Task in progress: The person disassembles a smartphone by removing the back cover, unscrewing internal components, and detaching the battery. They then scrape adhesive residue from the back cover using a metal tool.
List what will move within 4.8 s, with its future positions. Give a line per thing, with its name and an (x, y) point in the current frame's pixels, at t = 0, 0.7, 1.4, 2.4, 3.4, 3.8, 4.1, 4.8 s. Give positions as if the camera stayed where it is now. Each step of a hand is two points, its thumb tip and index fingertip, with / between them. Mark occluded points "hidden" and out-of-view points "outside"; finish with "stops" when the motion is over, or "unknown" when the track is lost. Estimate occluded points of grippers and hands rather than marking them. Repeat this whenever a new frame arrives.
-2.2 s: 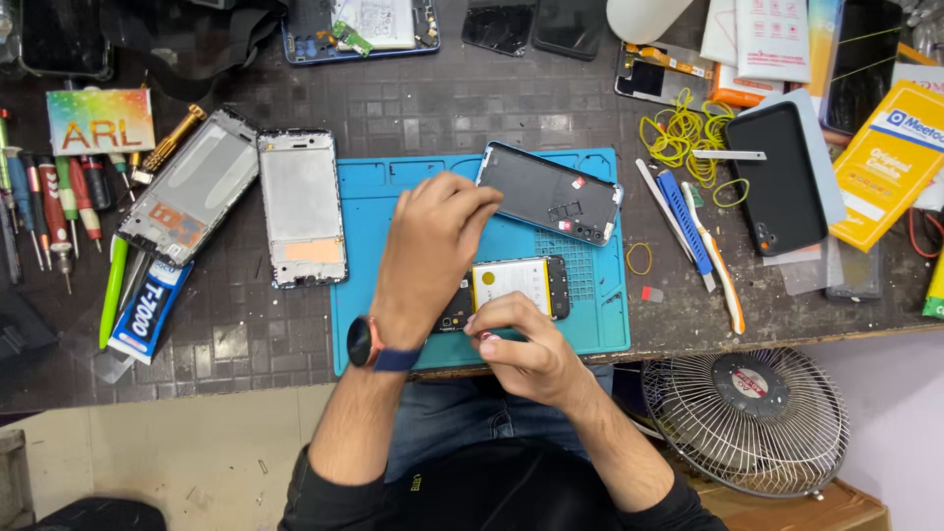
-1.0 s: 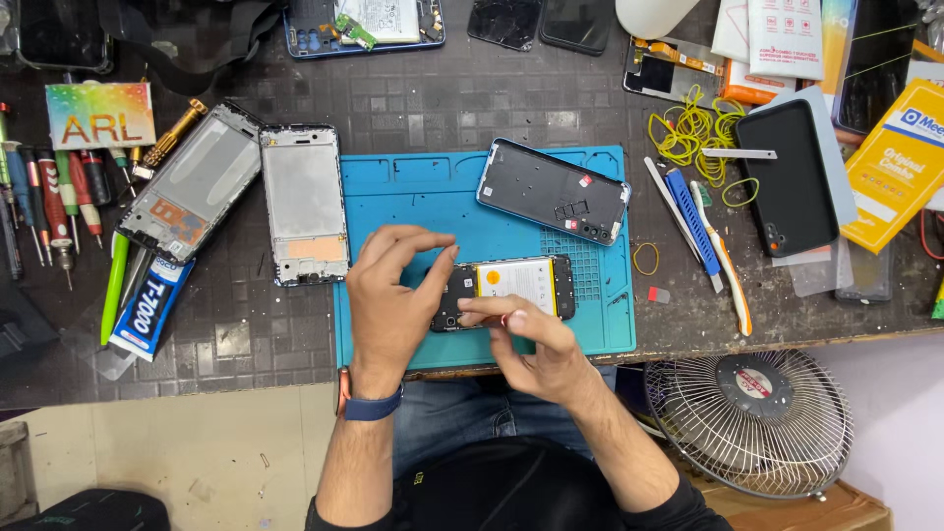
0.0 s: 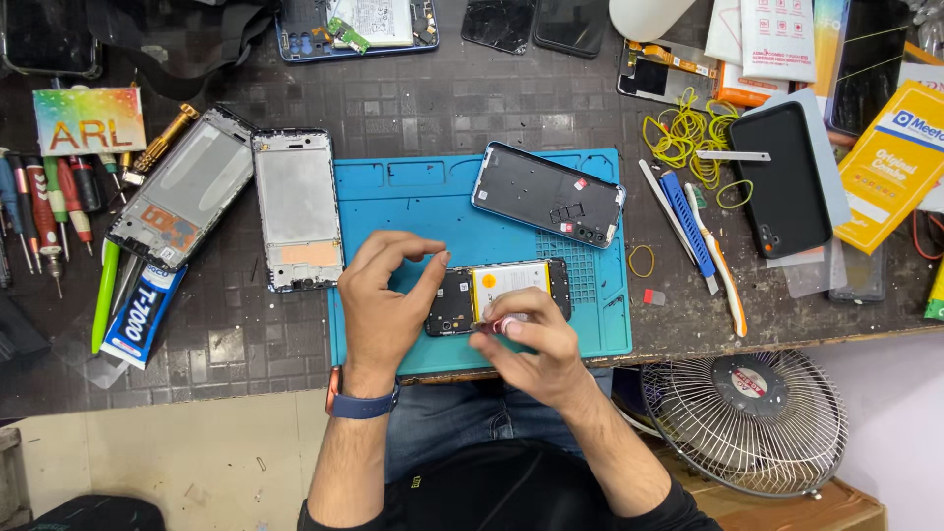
pink-red precision screwdriver: (497, 324) (498, 328) (499, 323) (556, 287) (557, 293) (490, 329) (485, 336) (462, 342)
left hand: (443, 256)/(437, 247) (446, 258)/(440, 246) (446, 259)/(440, 247) (488, 300)/(481, 289) (478, 224)/(478, 207) (435, 247)/(438, 235) stops
right hand: (474, 343)/(513, 326) (482, 337)/(513, 321) (481, 336)/(509, 317) (539, 290)/(605, 266) (536, 300)/(603, 271) (482, 343)/(516, 306) (474, 344)/(502, 325) (464, 347)/(460, 336)

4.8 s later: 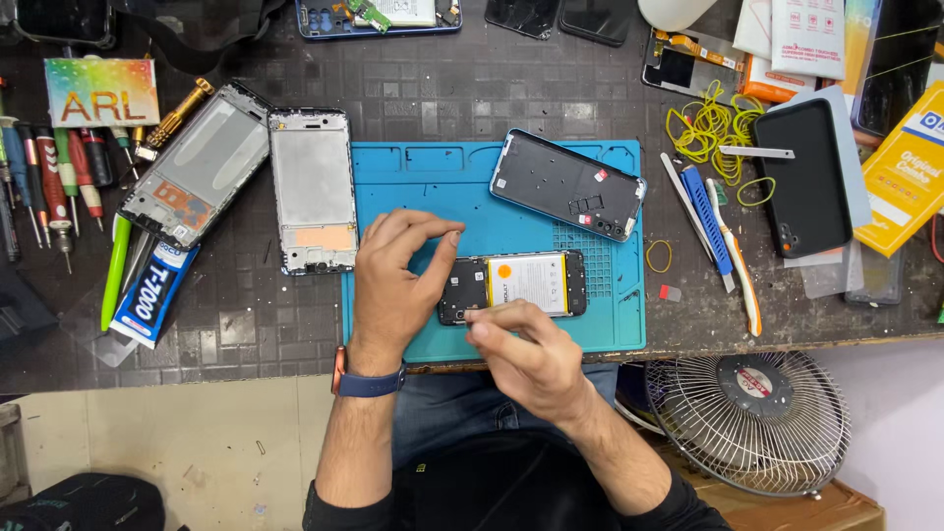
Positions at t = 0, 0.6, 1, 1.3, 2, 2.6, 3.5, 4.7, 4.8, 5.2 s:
pink-red precision screwdriver: (475, 330) (463, 331) (488, 319) (487, 323) (478, 328) (482, 329) (514, 297) (583, 268) (551, 279) (485, 287)
left hand: (454, 237)/(455, 228) (455, 237)/(458, 228) (473, 253)/(474, 245) (468, 256)/(469, 250) (465, 247)/(469, 244) (467, 248)/(468, 247) (465, 244)/(470, 246) (516, 198)/(523, 154) (474, 208)/(482, 177) (418, 221)/(423, 207)
right hand: (476, 336)/(475, 324) (463, 344)/(464, 333) (474, 324)/(499, 319) (473, 334)/(502, 329) (467, 339)/(485, 328) (470, 341)/(493, 324) (500, 312)/(548, 275) (548, 273)/(633, 255) (523, 286)/(597, 261) (469, 302)/(512, 274)

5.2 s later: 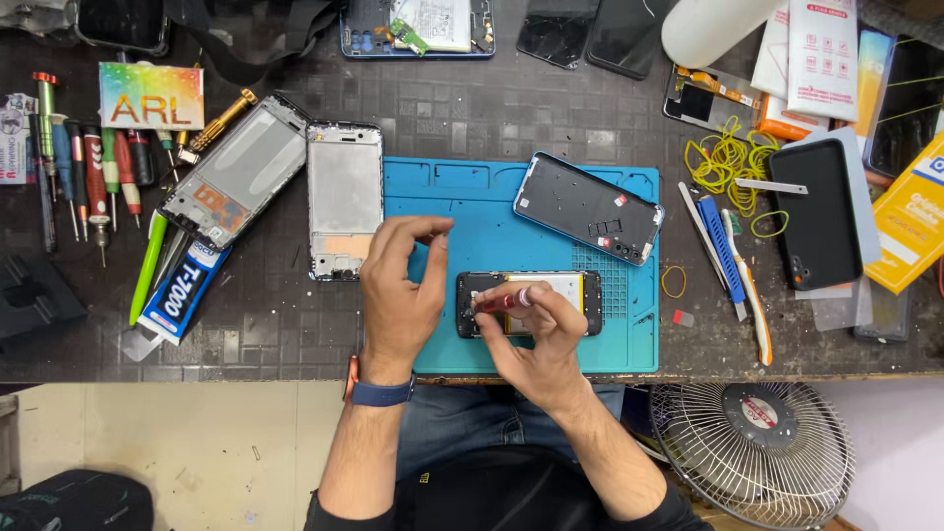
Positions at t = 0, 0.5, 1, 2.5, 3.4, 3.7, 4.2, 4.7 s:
pink-red precision screwdriver: (500, 302) (468, 326) (469, 318) (473, 307) (479, 302) (482, 302) (542, 269) (588, 268)
left hand: (440, 237)/(445, 224) (439, 238)/(444, 224) (440, 237)/(445, 226) (441, 238)/(445, 229) (442, 237)/(446, 228) (443, 237)/(444, 228) (464, 257)/(467, 243) (501, 285)/(494, 276)
right hand: (483, 317)/(528, 291) (464, 335)/(475, 320) (476, 327)/(473, 309) (465, 324)/(485, 297) (473, 320)/(486, 288) (472, 322)/(486, 286) (515, 285)/(577, 242) (558, 274)/(636, 245)

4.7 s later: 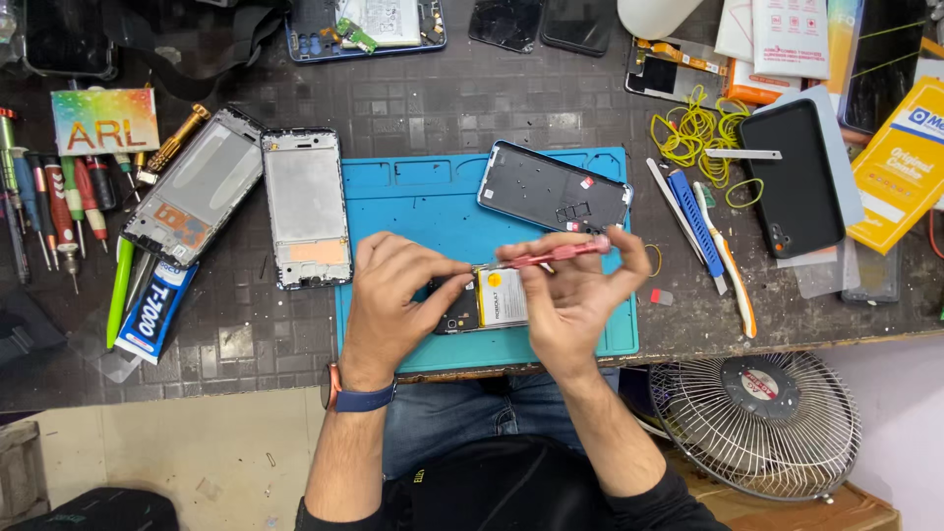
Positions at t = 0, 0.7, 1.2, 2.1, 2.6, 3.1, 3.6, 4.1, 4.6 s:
pink-red precision screwdriver: (552, 255) (636, 261) (639, 262) (639, 259) (636, 259) (638, 260) (641, 259) (642, 260) (555, 306)
black plastic motherboard cover: (456, 305) (456, 305) (456, 305) (452, 284) (460, 283) (437, 284) (412, 285) (404, 307) (396, 309)
left hand: (466, 279)/(458, 271) (536, 206)/(539, 196) (480, 272)/(436, 229) (474, 283)/(436, 253) (478, 287)/(452, 266) (475, 280)/(465, 266) (419, 276)/(403, 261) (401, 285)/(379, 258) (389, 291)/(375, 267)
right hand: (522, 263)/(598, 227) (609, 263)/(690, 239) (611, 264)/(686, 244) (614, 258)/(687, 238) (612, 261)/(687, 236) (613, 260)/(688, 236) (614, 262)/(689, 235) (618, 267)/(702, 227) (530, 338)/(555, 263)

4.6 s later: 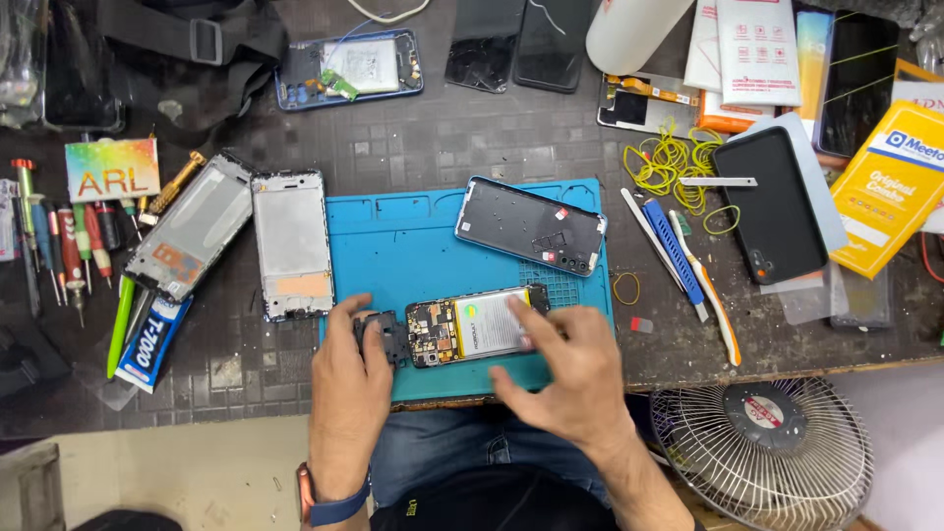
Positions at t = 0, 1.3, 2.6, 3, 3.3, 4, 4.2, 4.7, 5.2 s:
opened smartphone with yellow-edged battery: (476, 324) (476, 324) (482, 332) (483, 330) (485, 334) (487, 325) (484, 316) (488, 311) (501, 324)
pink-red precision screwdriver: (527, 336) (572, 303) (630, 274) stops
black plastic motherboard cover: (381, 338) (497, 211) (513, 221) stops
left hand: (372, 322)/(362, 298) (501, 211)/(487, 171) (388, 343)/(370, 324) (405, 342)/(386, 320) (409, 346)/(389, 321) (393, 332)/(415, 278) (417, 297)/(509, 270) (420, 286)/(499, 259) (409, 307)/(477, 264)
right hand: (507, 367)/(524, 295) (591, 337)/(590, 281) (505, 369)/(509, 296) (505, 364)/(505, 294) (507, 367)/(511, 300) (487, 383)/(520, 295) (471, 370)/(522, 289) (479, 365)/(516, 294) (508, 386)/(531, 293)

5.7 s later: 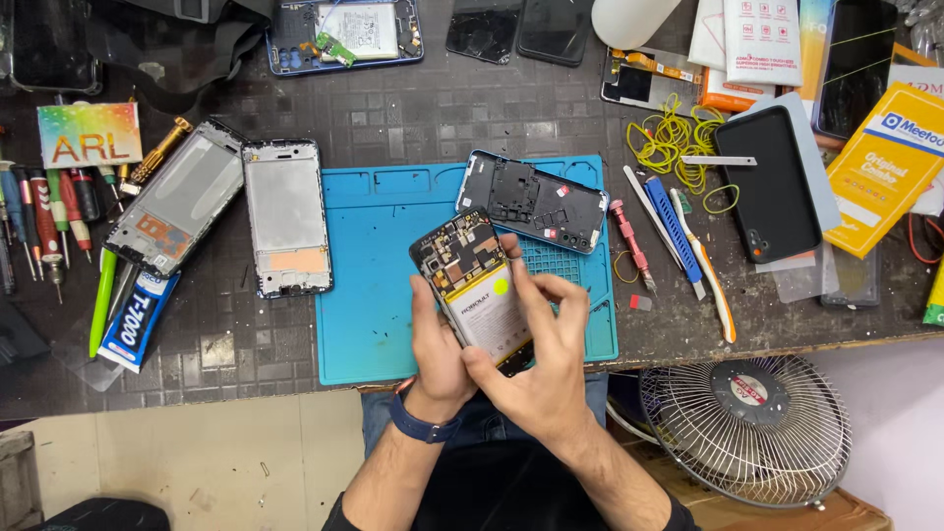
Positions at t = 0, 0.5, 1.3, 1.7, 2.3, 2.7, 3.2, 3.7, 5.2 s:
metal tweezers: (651, 211) (651, 211) (651, 211) (651, 211) (651, 211) (651, 211) (651, 211) (651, 211) (670, 205)
left hand: (410, 275)/(493, 241) (426, 250)/(501, 231) (433, 254)/(501, 254) (431, 253)/(496, 250) (432, 254)/(497, 253) (429, 254)/(491, 242) (432, 256)/(495, 245) (432, 253)/(492, 258) (418, 248)/(501, 231)
right hand: (464, 355)/(520, 265) (499, 281)/(497, 264) (506, 262)/(509, 253) (503, 256)/(508, 250) (506, 255)/(507, 250) (479, 285)/(481, 273) (468, 289)/(465, 275) (476, 281)/(469, 269) (708, 247)/(714, 251)

